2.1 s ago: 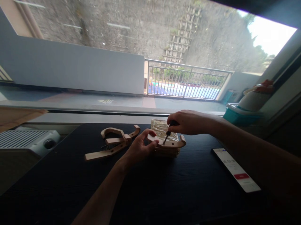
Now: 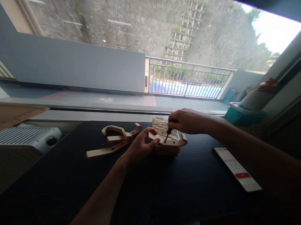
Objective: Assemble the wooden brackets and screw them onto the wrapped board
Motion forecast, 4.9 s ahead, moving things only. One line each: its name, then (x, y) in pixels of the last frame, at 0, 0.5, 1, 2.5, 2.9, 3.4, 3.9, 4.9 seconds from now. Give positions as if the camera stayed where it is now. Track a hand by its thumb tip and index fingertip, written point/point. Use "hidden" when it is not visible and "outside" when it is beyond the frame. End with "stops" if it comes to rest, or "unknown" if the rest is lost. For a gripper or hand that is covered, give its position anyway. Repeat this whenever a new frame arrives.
small black-handled screwdriver: (169, 130) (169, 130) (168, 131) (169, 132) (170, 132) (169, 132) (170, 131) (169, 137)
left hand: (160, 139)/(158, 135) (160, 140)/(158, 136) (160, 139)/(158, 135) (160, 141)/(157, 136) (160, 141)/(157, 136) (160, 141)/(157, 136) (160, 141)/(157, 136) (161, 149)/(160, 144)
right hand: (169, 125)/(170, 128) (170, 125)/(170, 130) (169, 129)/(169, 130) (172, 130)/(167, 131) (170, 129)/(171, 131) (172, 127)/(170, 131) (171, 128)/(169, 128) (174, 137)/(172, 140)

